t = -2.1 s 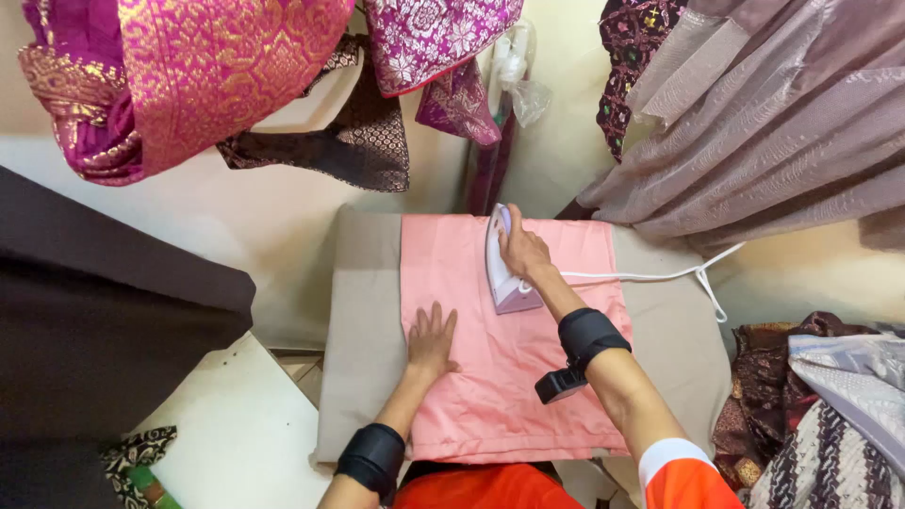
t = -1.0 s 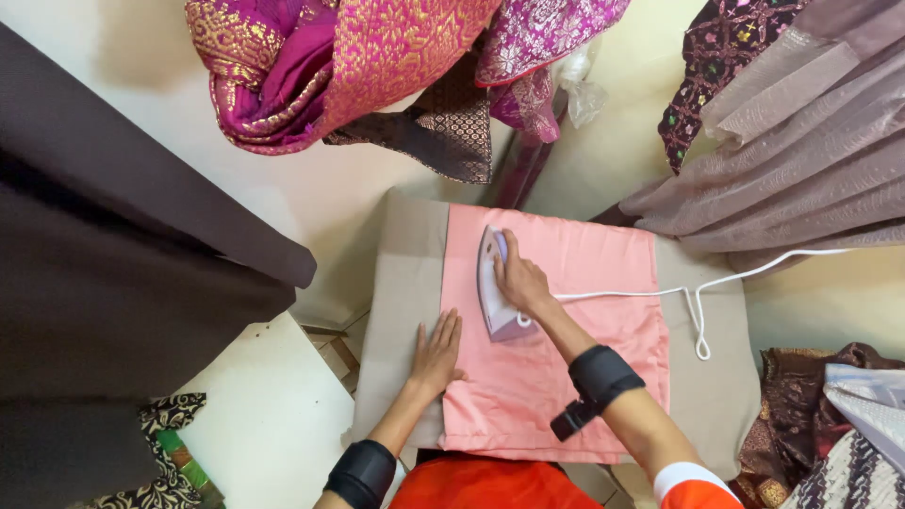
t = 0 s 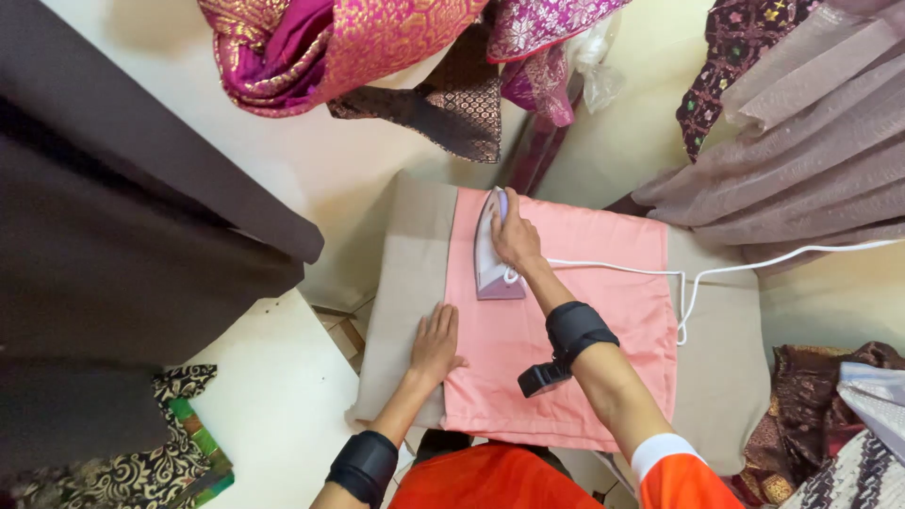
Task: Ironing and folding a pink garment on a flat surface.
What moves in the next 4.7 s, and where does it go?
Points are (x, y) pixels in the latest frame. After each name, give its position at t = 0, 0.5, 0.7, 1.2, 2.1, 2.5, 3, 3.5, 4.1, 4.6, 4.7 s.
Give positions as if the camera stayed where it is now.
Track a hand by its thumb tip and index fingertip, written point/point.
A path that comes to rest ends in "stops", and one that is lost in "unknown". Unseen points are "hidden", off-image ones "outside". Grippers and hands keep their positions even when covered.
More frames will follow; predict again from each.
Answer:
white and purple iron: (496, 247) (487, 258) (484, 250) (479, 241) (468, 321) (469, 354) (461, 384) (486, 372) (518, 395) (530, 346) (525, 377)
left hand: (465, 366)/(453, 308) (449, 380)/(453, 319) (449, 376)/(447, 317) (454, 381)/(441, 319) (422, 367)/(437, 332) (422, 368)/(438, 331) (418, 363)/(438, 331) (455, 400)/(437, 336) (443, 407)/(460, 345) stops
right hand: (495, 214)/(510, 188) (480, 225)/(494, 197) (477, 215)/(491, 191) (473, 211)/(488, 178) (469, 297)/(484, 260) (472, 328)/(490, 294) (461, 362)/(476, 323) (490, 352)/(505, 313) (525, 379)/(537, 338) (537, 325)/(558, 289) (529, 360)/(549, 321)

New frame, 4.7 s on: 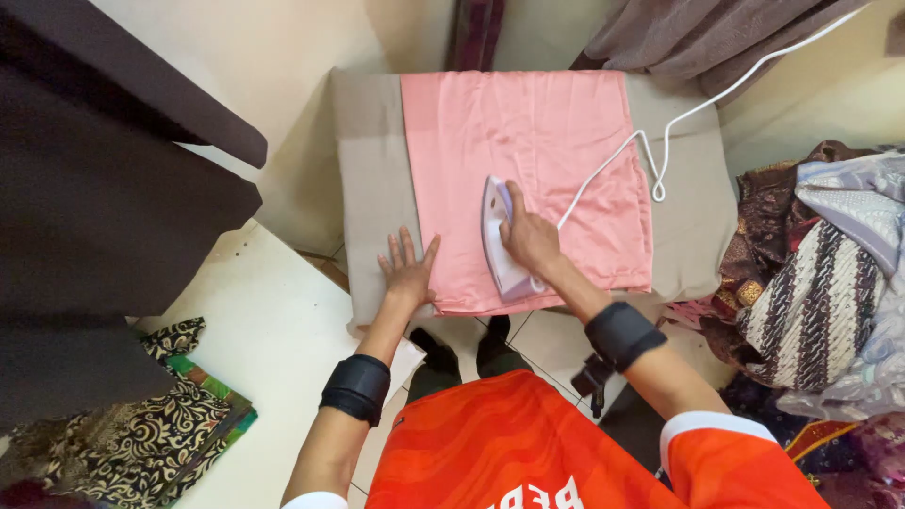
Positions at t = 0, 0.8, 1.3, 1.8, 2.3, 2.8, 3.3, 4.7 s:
white and purple iron: (506, 240) (555, 249) (569, 235) (594, 238) (612, 203) (634, 198) (647, 211) (757, 168)
left hand: (435, 301)/(436, 235) (493, 267)/(491, 229) (512, 300)/(507, 237) (507, 304)/(504, 239) (506, 306)/(501, 239) (505, 305)/(500, 239) (499, 275)/(499, 239) (633, 240)/(637, 225)
right hand: (506, 223)/(516, 180) (550, 229)/(561, 190) (570, 214)/(580, 173) (595, 216)/(605, 176) (613, 179)/(625, 141) (634, 174)/(644, 139) (649, 187)/(663, 152) (760, 177)/(785, 172)

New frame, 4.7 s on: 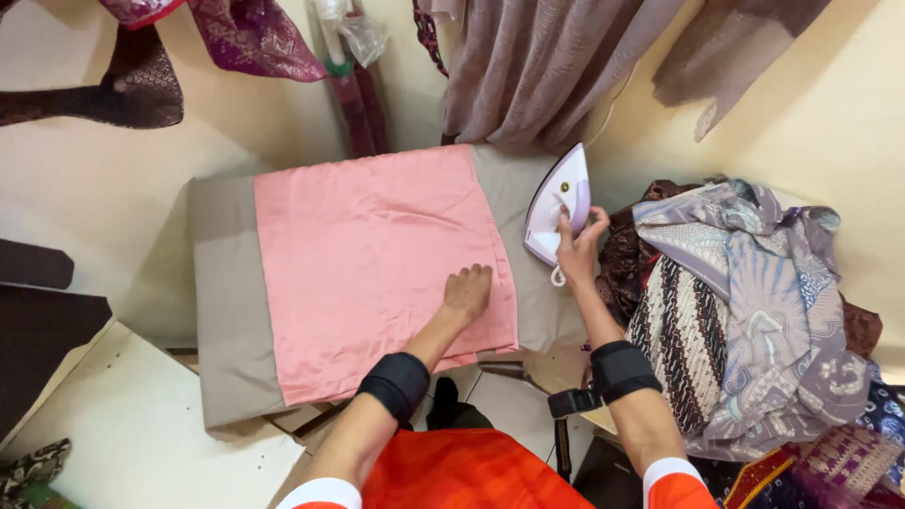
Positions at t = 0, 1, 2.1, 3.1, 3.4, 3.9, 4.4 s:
white and purple iron: (560, 208) (565, 240) stops
pink satin garment: (382, 271) (382, 271) (384, 261) (354, 200) (361, 234) (381, 259) (381, 257)
left hand: (479, 289)/(483, 273) (461, 254)/(460, 247) (269, 178)/(244, 188) (249, 149)/(250, 153) (252, 278)/(266, 262) (292, 297)/(285, 304) (285, 181)/(275, 190)
right hand: (564, 216)/(589, 207) (523, 298)/(549, 288) (445, 142)/(461, 145) (432, 112)/(427, 97) (485, 257)/(473, 230) (485, 254)/(491, 234) (419, 140)/(434, 128)

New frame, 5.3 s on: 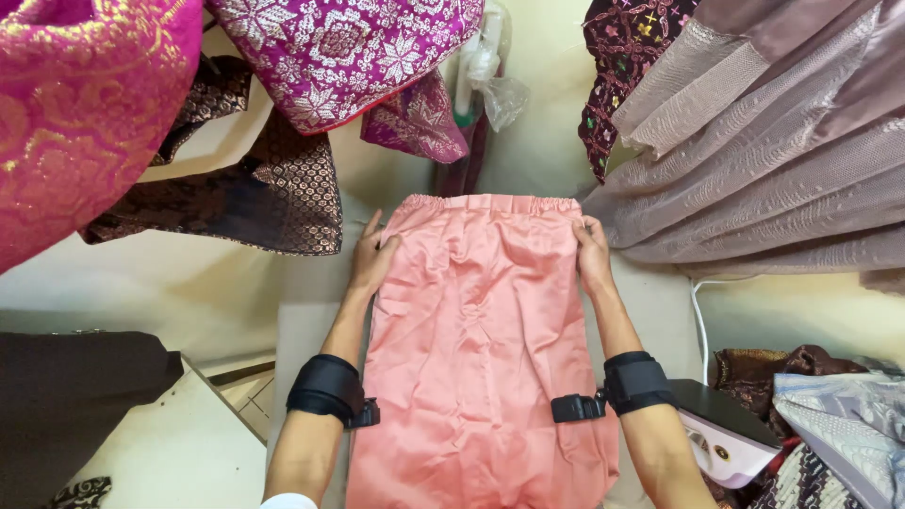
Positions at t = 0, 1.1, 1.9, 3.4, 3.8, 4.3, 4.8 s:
pink satin garment: (482, 351) (474, 372) (495, 398) (497, 377) (497, 367) (500, 385) (499, 416)
left hand: (397, 240)/(397, 244) (389, 287)/(360, 280) (409, 502)/(371, 492) (443, 466)/(447, 450) (434, 454)/(433, 449) (428, 484)/(429, 474) outside
right hand: (576, 222)/(572, 222) (563, 289)/(588, 271) (589, 471)/(614, 459) (588, 445)/(605, 434) (538, 461)/(545, 446) (550, 471)/(553, 461) outside/(544, 494)

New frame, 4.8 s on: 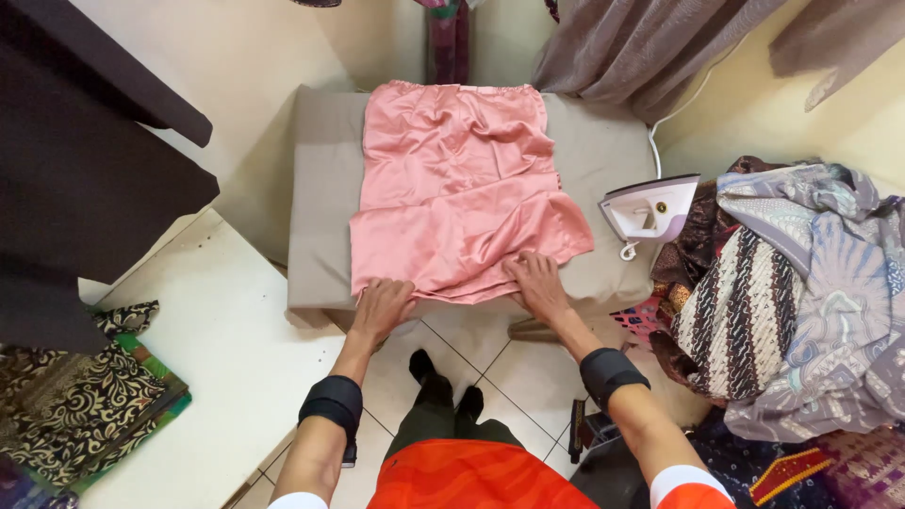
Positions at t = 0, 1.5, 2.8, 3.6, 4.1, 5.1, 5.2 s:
pink satin garment: (464, 194) (458, 294) (453, 412) (448, 389) (453, 303) (446, 176) (444, 179)
left hand: (416, 304)/(410, 289) (433, 414)/(438, 404) outside (365, 507)/(358, 500) (367, 361)/(362, 351) (387, 84)/(377, 87) (386, 84)/(377, 86)
right hand: (510, 289)/(507, 267) (524, 409)/(513, 384) outside (550, 485)/(549, 461) (567, 350)/(557, 329) (509, 93)/(505, 86) (503, 92)/(505, 85)

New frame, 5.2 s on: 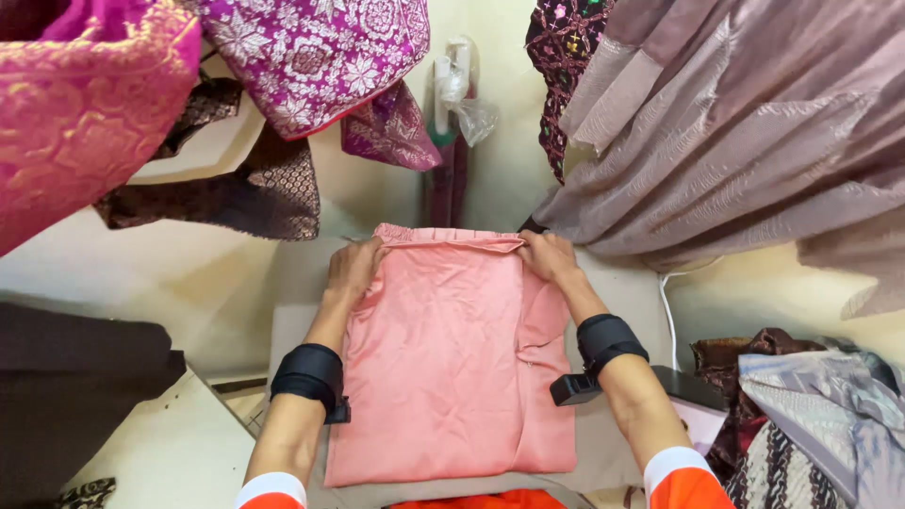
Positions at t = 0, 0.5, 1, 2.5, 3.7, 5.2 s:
left hand: (388, 252)/(378, 251) (428, 288)/(426, 284) (516, 375)/(522, 365) (551, 266)/(535, 255) (398, 270)/(380, 257) (536, 441)/(540, 405)
right hand: (519, 250)/(520, 238) (509, 328)/(524, 292) (547, 350)/(539, 331) (573, 272)/(572, 252) (513, 286)/(523, 257) (597, 401)/(604, 381)

